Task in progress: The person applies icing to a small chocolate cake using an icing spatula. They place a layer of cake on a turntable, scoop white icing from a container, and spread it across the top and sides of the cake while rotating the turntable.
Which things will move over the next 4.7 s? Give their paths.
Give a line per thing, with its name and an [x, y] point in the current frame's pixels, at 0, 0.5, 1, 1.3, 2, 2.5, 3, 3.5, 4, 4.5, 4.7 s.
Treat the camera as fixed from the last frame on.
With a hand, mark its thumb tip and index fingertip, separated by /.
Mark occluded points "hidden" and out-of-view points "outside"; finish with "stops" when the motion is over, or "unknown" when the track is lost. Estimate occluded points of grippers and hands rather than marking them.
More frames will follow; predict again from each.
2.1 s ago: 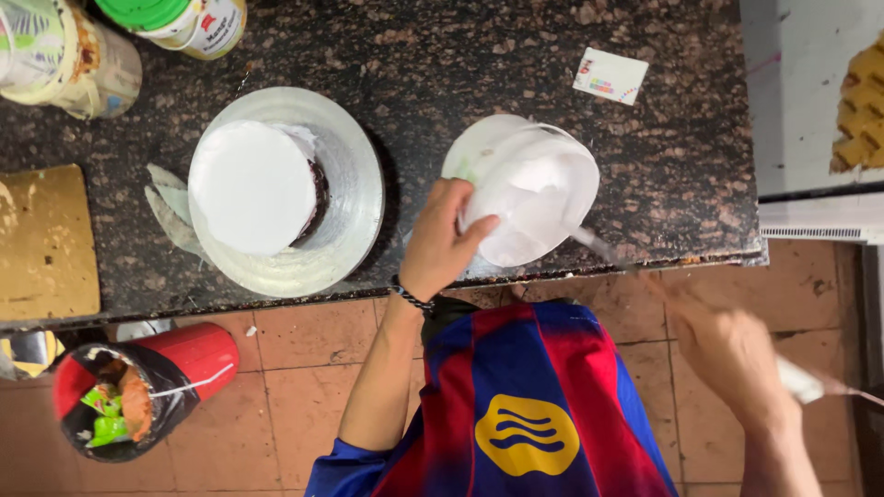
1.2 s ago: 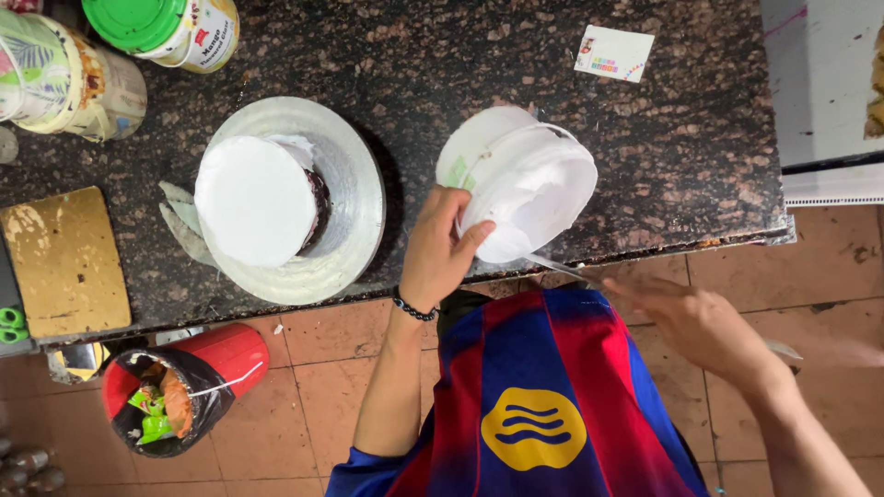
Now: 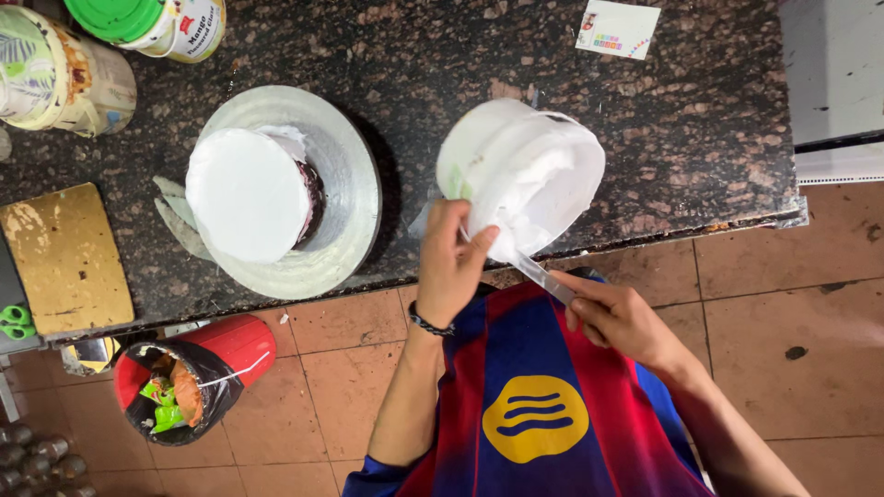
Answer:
metal icing spatula: [564, 291] [617, 283] [605, 256] [634, 163] [324, 109] [307, 189] [321, 95] [349, 138] [307, 116] [348, 110] [346, 102]
white plastic icing tub: [522, 179] [522, 184] [478, 161] [468, 145] stops
round metal cake turntable: [286, 193] [286, 193] [286, 193] [286, 193] [272, 193] [262, 198] [264, 190] [252, 186] [238, 197] [255, 189] [264, 186]
white-iced chocolate cake: [254, 193] [254, 193] [254, 193] [254, 193] [242, 192] [232, 199] [235, 191] [218, 190] [199, 204] [219, 193] [229, 189]
left hand: [498, 228]/[477, 214] [503, 241]/[482, 223] [454, 215]/[451, 204] [439, 260]/[447, 238] [349, 250]/[359, 242] [342, 242]/[352, 238] [353, 254]/[367, 242] [345, 232]/[358, 224] [328, 215]/[342, 217] [363, 255]/[385, 230] [378, 261]/[398, 233]
right hand: [580, 305]/[557, 270] [614, 302]/[585, 263] [627, 276]/[610, 242] [666, 176]/[628, 148] [324, 89]/[327, 97] [296, 179]/[296, 174] [313, 95]/[328, 100] [341, 126]/[340, 133] [305, 120]/[304, 119] [340, 90]/[344, 108] [352, 106]/[351, 123]

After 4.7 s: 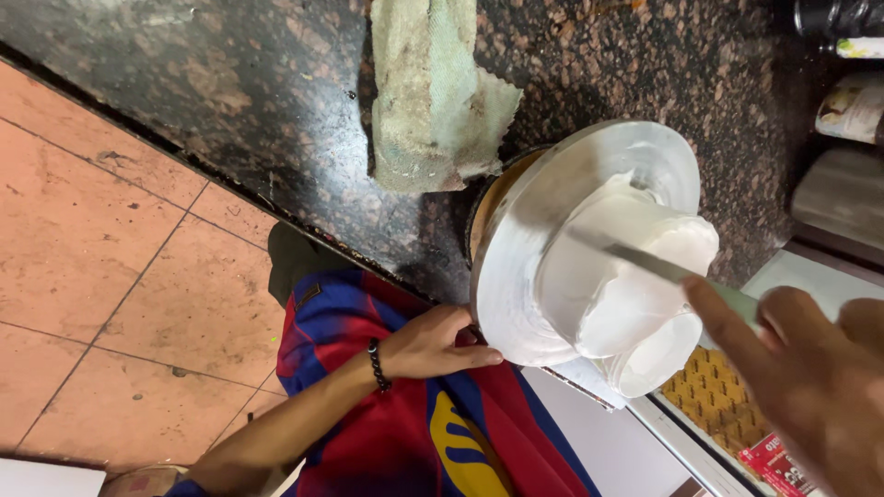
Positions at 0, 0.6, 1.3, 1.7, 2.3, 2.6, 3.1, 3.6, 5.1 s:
metal icing spatula: [677, 275] [644, 299] [641, 313] [691, 233] [878, 182] [650, 388] [598, 421] [581, 401] [562, 428]
white plastic icing tub: [655, 356] [655, 356] [655, 356] [655, 356] [655, 356] [655, 356] [644, 384] [673, 423] [642, 390]
round metal cake turntable: [586, 244] [571, 261] [560, 268] [533, 260] [576, 290] [572, 240] [595, 258] stops
white-iced chocolate cake: [628, 269] [613, 291] [601, 305] [571, 295] [641, 355] [629, 294] [659, 311] stops
left hand: [498, 359]/[506, 325] [482, 301]/[476, 292] [480, 289]/[468, 280] [462, 334]/[468, 308] [440, 311]/[441, 262] [473, 370]/[482, 330] [590, 365]/[582, 340] [617, 416]/[626, 394] [601, 405]/[602, 380]
right hand: [737, 371]/[683, 324] [739, 349]/[686, 297] [716, 351]/[671, 307] [730, 346]/[681, 298] [792, 299]/[797, 232] [652, 394]/[657, 360] [592, 444]/[607, 422] [565, 415]/[583, 381] [548, 436]/[565, 408]

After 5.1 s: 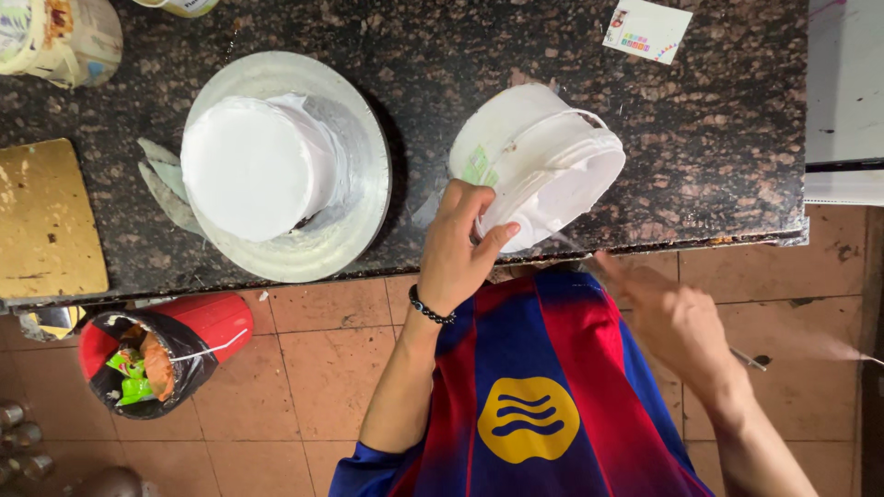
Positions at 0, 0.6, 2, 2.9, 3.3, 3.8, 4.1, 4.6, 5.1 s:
metal icing spatula: [622, 276] [597, 266] [316, 129] [327, 200] [356, 131] [416, 132] [355, 81] [250, 3] [688, 233]
white plastic icing tub: [536, 168] [497, 179] stops
round metal cake turntable: [286, 167] [286, 167] [318, 185] [335, 177] [334, 187] [359, 175] [360, 175] [322, 185] [307, 180]
white-iced chocolate cake: [256, 168] [256, 168] [290, 191] [308, 181] [303, 190] [339, 175] [339, 175] [285, 196] [276, 182]
left hand: [519, 224]/[493, 202] [461, 221]/[454, 197] [346, 248]/[363, 242] [358, 245]/[372, 241] [346, 240]/[361, 242] [391, 283]/[409, 258] [392, 279]/[405, 261] [329, 265]/[331, 239] [479, 245]/[477, 212]
right hand: [619, 296]/[586, 252] [614, 279]/[592, 251] [330, 160]/[330, 145] [321, 180]/[310, 176] [363, 141]/[366, 146] [430, 114]/[418, 113] [415, 161]/[392, 163] [352, 108]/[328, 71] [694, 244]/[685, 197]

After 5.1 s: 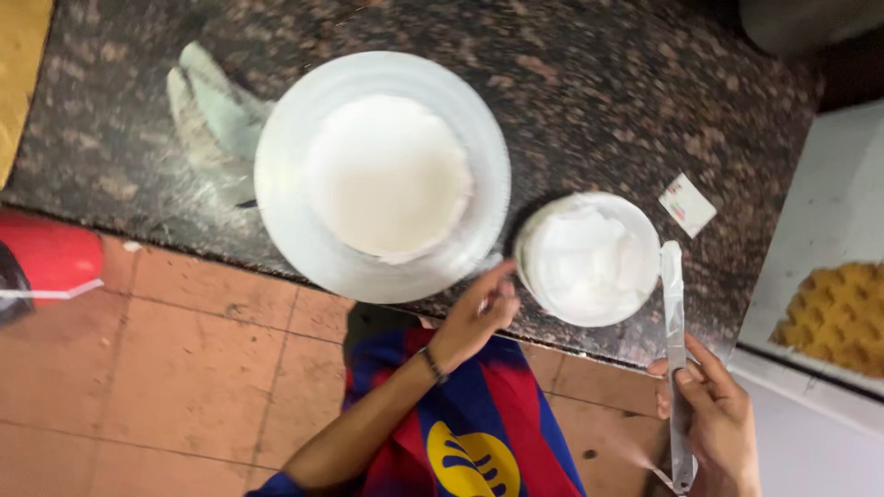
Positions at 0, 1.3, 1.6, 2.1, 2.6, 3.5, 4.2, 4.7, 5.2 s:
metal icing spatula: [677, 362] [599, 337] [631, 378] [613, 367] [575, 387] [624, 127] [489, 159] [516, 195] [505, 182]
white plastic icing tub: [587, 258] [648, 281] [659, 293] [655, 284] [631, 276] [581, 264] stops
round metal cake turntable: [383, 177] [383, 177] [383, 177] [383, 177] [383, 177] [449, 198] [434, 192] [437, 187] [448, 198]
white-iced chocolate cake: [388, 178] [388, 178] [388, 178] [388, 178] [388, 178] [445, 204] [416, 189] [420, 183] [433, 198]
left hand: [514, 306]/[513, 273] [598, 276]/[581, 254] [603, 303]/[589, 279] [596, 292]/[575, 269] [568, 286]/[551, 272] [416, 298]/[430, 272] [419, 266]/[425, 264] [425, 265]/[432, 259] [427, 242]/[432, 237]
right hand: [683, 373]/[680, 334] [595, 362]/[597, 330] [636, 399]/[624, 364] [615, 388]/[609, 354] [586, 400]/[571, 365] [665, 210]/[614, 176] [544, 185]/[495, 171] [579, 194]/[535, 180] [557, 196]/[514, 186]

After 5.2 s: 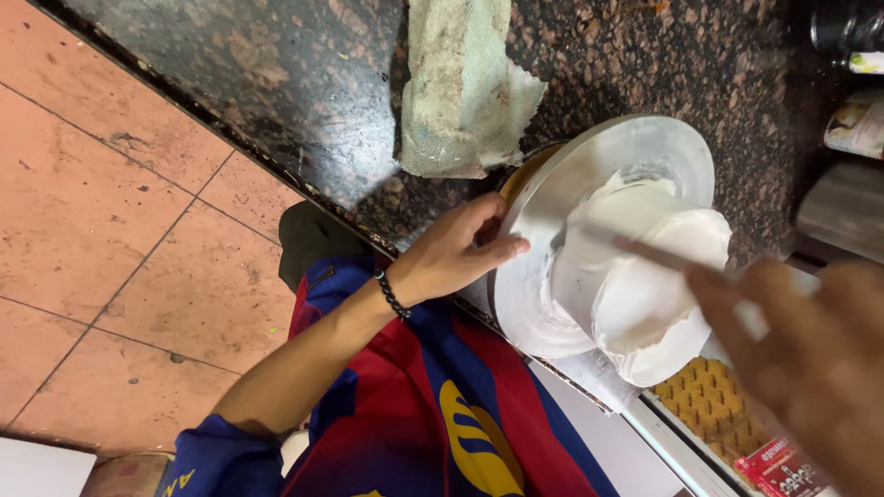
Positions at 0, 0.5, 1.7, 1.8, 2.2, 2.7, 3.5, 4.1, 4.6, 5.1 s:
metal icing spatula: [674, 261] [653, 304] [738, 220] [699, 234] [693, 242] [688, 249] [663, 270] [645, 291] [632, 340] [628, 353]
round metal cake turntable: [602, 237] [602, 238] [598, 231] [597, 229] [589, 236] [591, 236] [594, 241] [582, 247] [616, 247] [555, 175]
white-iced chocolate cake: [642, 266] [640, 264] [639, 259] [636, 257] [626, 261] [629, 262] [629, 269] [618, 276] [661, 281] [577, 181]
left hand: [523, 251]/[510, 233] [532, 235]/[512, 223] [510, 326]/[516, 299] [503, 294]/[506, 277] [509, 270]/[495, 262] [499, 288]/[493, 276] [510, 298]/[512, 270] [505, 328]/[514, 298] [492, 288]/[495, 256] [563, 38]/[543, 43]
right hand: [741, 323]/[690, 277] [722, 330]/[682, 281] [747, 330]/[694, 285] [750, 330]/[696, 286] [741, 320]/[689, 274] [759, 335]/[697, 279] [747, 350]/[684, 294] [720, 364]/[655, 310] [695, 395]/[656, 325] [606, 370]/[639, 351]

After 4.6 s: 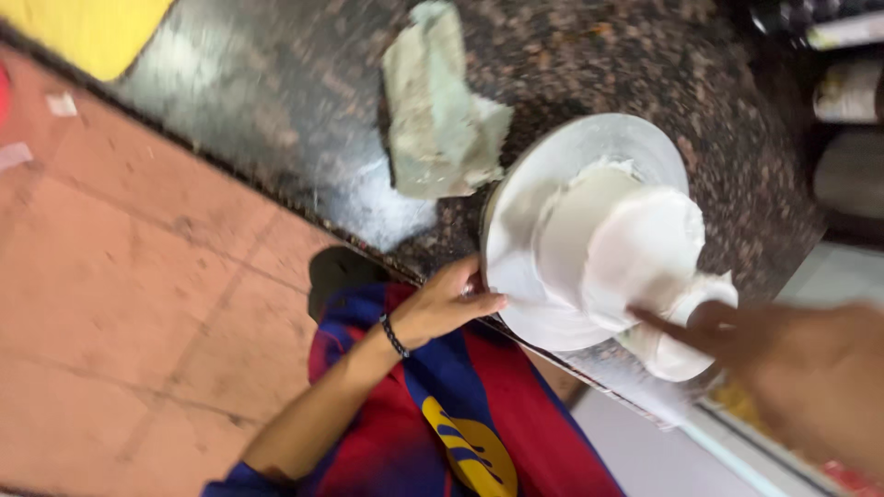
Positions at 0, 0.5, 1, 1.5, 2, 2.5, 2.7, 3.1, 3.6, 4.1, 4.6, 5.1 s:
metal icing spatula: [638, 315] [681, 342] [598, 373] [584, 300] [577, 296] [627, 309] [635, 320] [612, 362] [580, 376] [587, 344] stops
round metal cake turntable: [587, 232] [543, 188] [558, 174] [563, 172] [554, 165] [552, 166] [551, 164] [521, 157] [581, 212] [585, 225] stops
white-iced chocolate cake: [622, 248] [549, 183] [559, 164] [563, 165] [554, 155] [551, 158] [551, 154] [522, 143] [578, 204] [579, 224] stops
left hand: [503, 297]/[504, 270] [506, 82]/[496, 89] [504, 327]/[506, 304] [486, 250]/[485, 234] [473, 233]/[477, 211] [475, 227]/[478, 206] [476, 225]/[479, 199] [519, 41]/[510, 34] [561, 409]/[566, 361] [578, 388]/[562, 374] [576, 381]/[555, 366] [565, 377]/[556, 364]
right hand: [715, 355]/[656, 295] [664, 364]/[692, 338] [593, 388]/[609, 362] [581, 309]/[598, 275] [573, 305]/[592, 270] [607, 323]/[641, 303] [603, 342]/[641, 322] [609, 371]/[621, 352] [572, 394]/[575, 373] [577, 381]/[612, 335] [572, 375]/[606, 327] [584, 373]/[612, 333]

